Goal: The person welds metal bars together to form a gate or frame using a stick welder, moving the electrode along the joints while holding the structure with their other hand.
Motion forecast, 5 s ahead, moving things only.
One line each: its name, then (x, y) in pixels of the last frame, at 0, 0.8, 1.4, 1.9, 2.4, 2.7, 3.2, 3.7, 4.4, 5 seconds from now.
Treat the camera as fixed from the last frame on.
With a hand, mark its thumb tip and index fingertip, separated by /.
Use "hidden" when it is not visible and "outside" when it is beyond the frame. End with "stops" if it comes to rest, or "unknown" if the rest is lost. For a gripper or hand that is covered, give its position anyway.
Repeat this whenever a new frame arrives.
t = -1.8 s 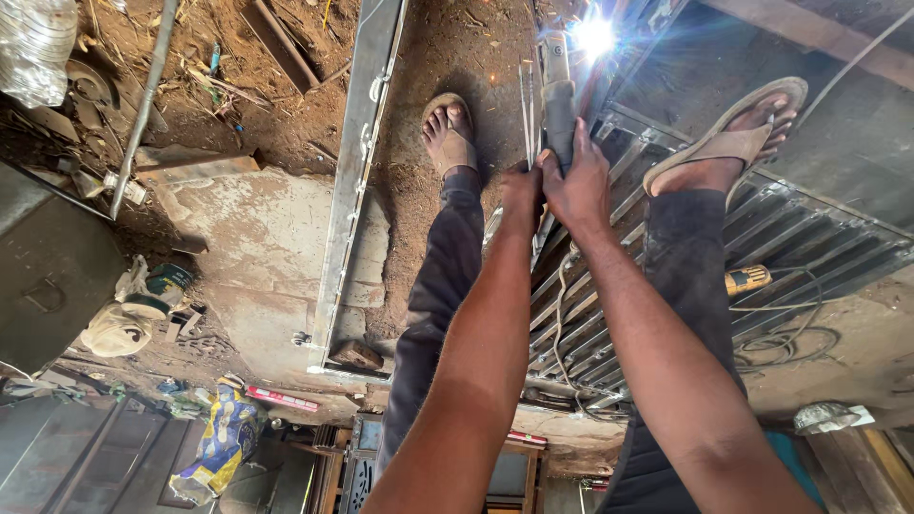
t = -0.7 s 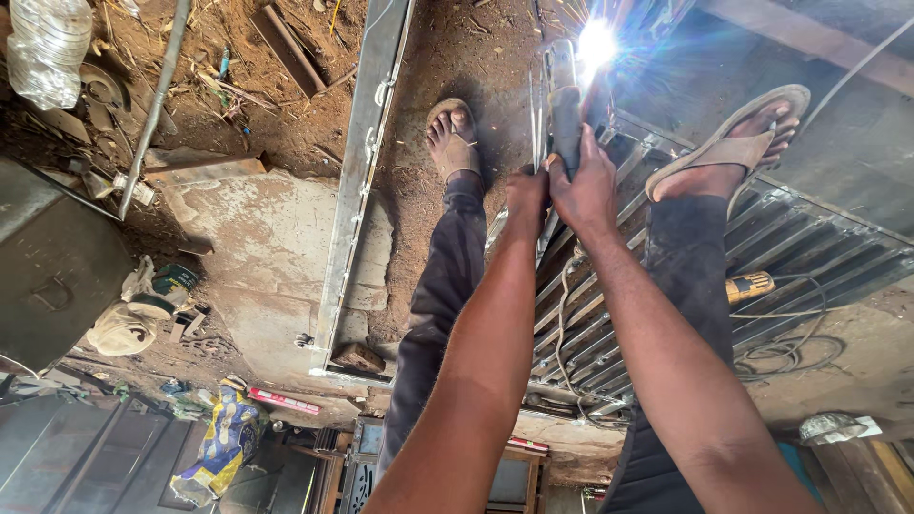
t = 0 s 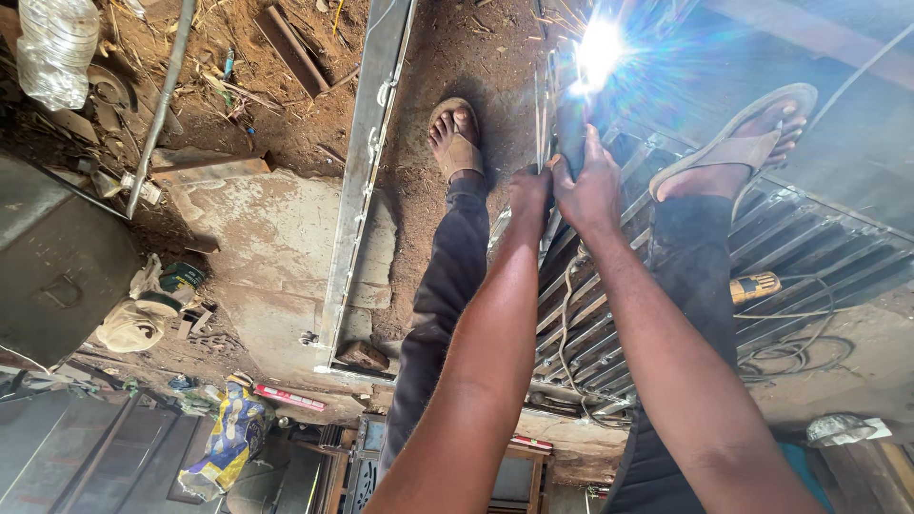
electrode holder with black handle: (570, 114) (637, 119) (627, 76) (629, 77) (640, 89) (627, 84) (628, 78) (665, 43) (645, 39) (615, 74)
bunch of welding rods: (543, 121) (612, 105) (621, 75) (558, 68) (586, 57) (504, 58) (513, 63) (490, 43) (443, 73) (439, 59)
left hand: (548, 162)/(545, 171) (628, 172)/(609, 163) (637, 121)/(604, 123) (585, 127)/(570, 128) (605, 122)/(586, 129) (521, 146)/(511, 150) (524, 150)/(510, 149) (498, 147)/(487, 142) (455, 162)/(445, 158) (451, 164)/(442, 177)
right hand: (559, 159)/(594, 121) (626, 165)/(629, 154) (633, 120)/(630, 100) (597, 120)/(631, 103) (646, 96)/(603, 108) (602, 110)/(619, 104) (586, 122)/(637, 103) (640, 58)/(671, 67) (605, 67)/(632, 68) (575, 105)/(637, 95)

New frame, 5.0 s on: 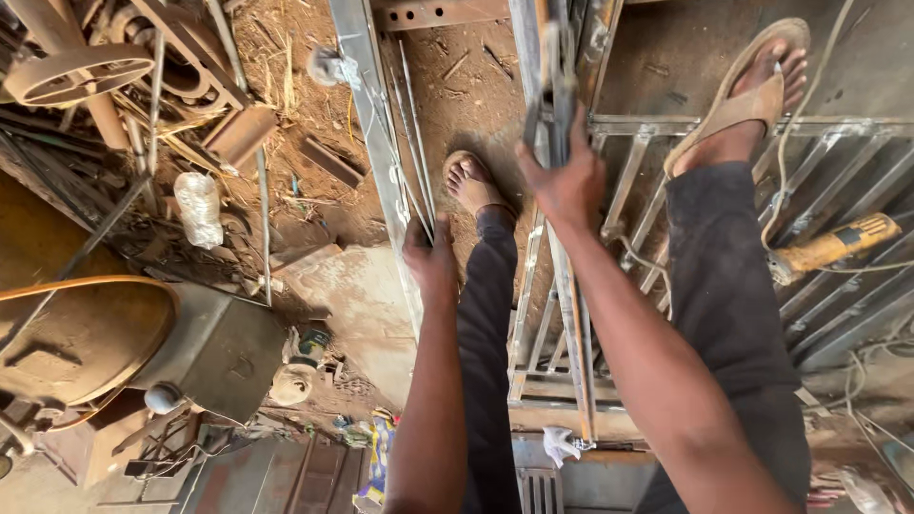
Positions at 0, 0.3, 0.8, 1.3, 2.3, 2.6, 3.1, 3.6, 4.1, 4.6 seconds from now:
electrode holder with black handle: (557, 103) (577, 69) (558, 116) (587, 79) (588, 72) (584, 70) (554, 115) (601, 83) (550, 121) (578, 58)
bunch of welding rods: (410, 146) (426, 162) (409, 167) (405, 182) (423, 200) (422, 200) (415, 189) (426, 209) (405, 195) (431, 198)
left hand: (444, 221)/(442, 233) (451, 224)/(442, 224) (440, 231)/(440, 241) (431, 241)/(430, 254) (446, 256)/(443, 261) (448, 253)/(446, 255) (440, 248)/(440, 258) (442, 260)/(443, 265) (429, 254)/(428, 261) (446, 257)/(445, 257)
right hand: (527, 143)/(589, 110) (540, 116)/(585, 92) (534, 149)/(587, 108) (550, 126)/(592, 112) (531, 143)/(571, 120) (539, 120)/(574, 96) (539, 147)/(577, 128) (551, 130)/(601, 86) (525, 153)/(569, 113) (553, 135)/(577, 109)

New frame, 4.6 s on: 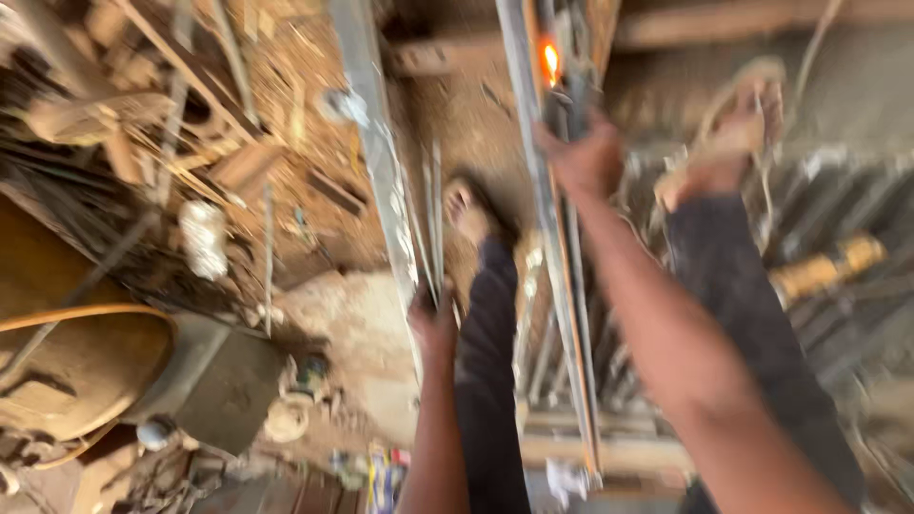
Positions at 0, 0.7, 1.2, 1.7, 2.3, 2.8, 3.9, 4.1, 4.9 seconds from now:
electrode holder with black handle: (571, 97) (717, 91) (713, 94) (707, 60) (740, 91) (641, 235) (628, 203) (613, 214) (680, 227)
bunch of welding rods: (431, 226) (436, 212) (446, 226) (442, 242) (449, 228) (498, 213) (446, 132) (454, 136) (685, 230)
single welding rod: hidden hidden hidden hidden hidden hidden (518, 187) (515, 197) (636, 126)
left hand: (446, 284)/(445, 283) (459, 278)/(457, 290) (464, 288)/(462, 297) (462, 297)/(458, 313) (458, 288)/(459, 305) (480, 274)/(462, 280) (430, 214)/(404, 230) (435, 221)/(397, 235) (632, 297)/(621, 268)
right hand: (549, 167)/(571, 143) (722, 125)/(732, 87) (693, 123)/(711, 113) (705, 100)/(741, 76) (725, 91)/(741, 83) (649, 286)/(631, 249) (611, 266)/(648, 213) (606, 265)/(632, 226) (622, 268)/(661, 237)

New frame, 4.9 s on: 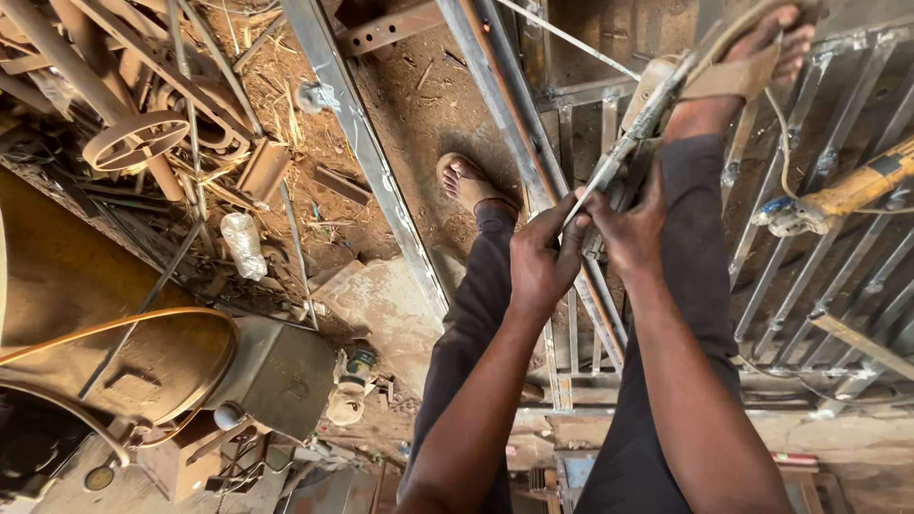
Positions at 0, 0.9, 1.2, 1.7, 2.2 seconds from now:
electrode holder with black handle: (638, 136) (680, 112) (682, 104) (688, 94) (685, 92)
bunch of welding rods: (633, 136) (732, 55) (703, 82) (704, 66) (706, 59)
single welding rod: (568, 37) (587, 40) (592, 22) stops
left hand: (589, 217)/(576, 189) (681, 167)/(655, 144) (662, 180)/(635, 156) (670, 172)/(637, 147) (675, 169)/(637, 144)
right hand: (581, 190)/(624, 152) (670, 135)/(660, 131) (650, 142)/(666, 116) (648, 132)/(670, 101) (648, 129)/(665, 103)

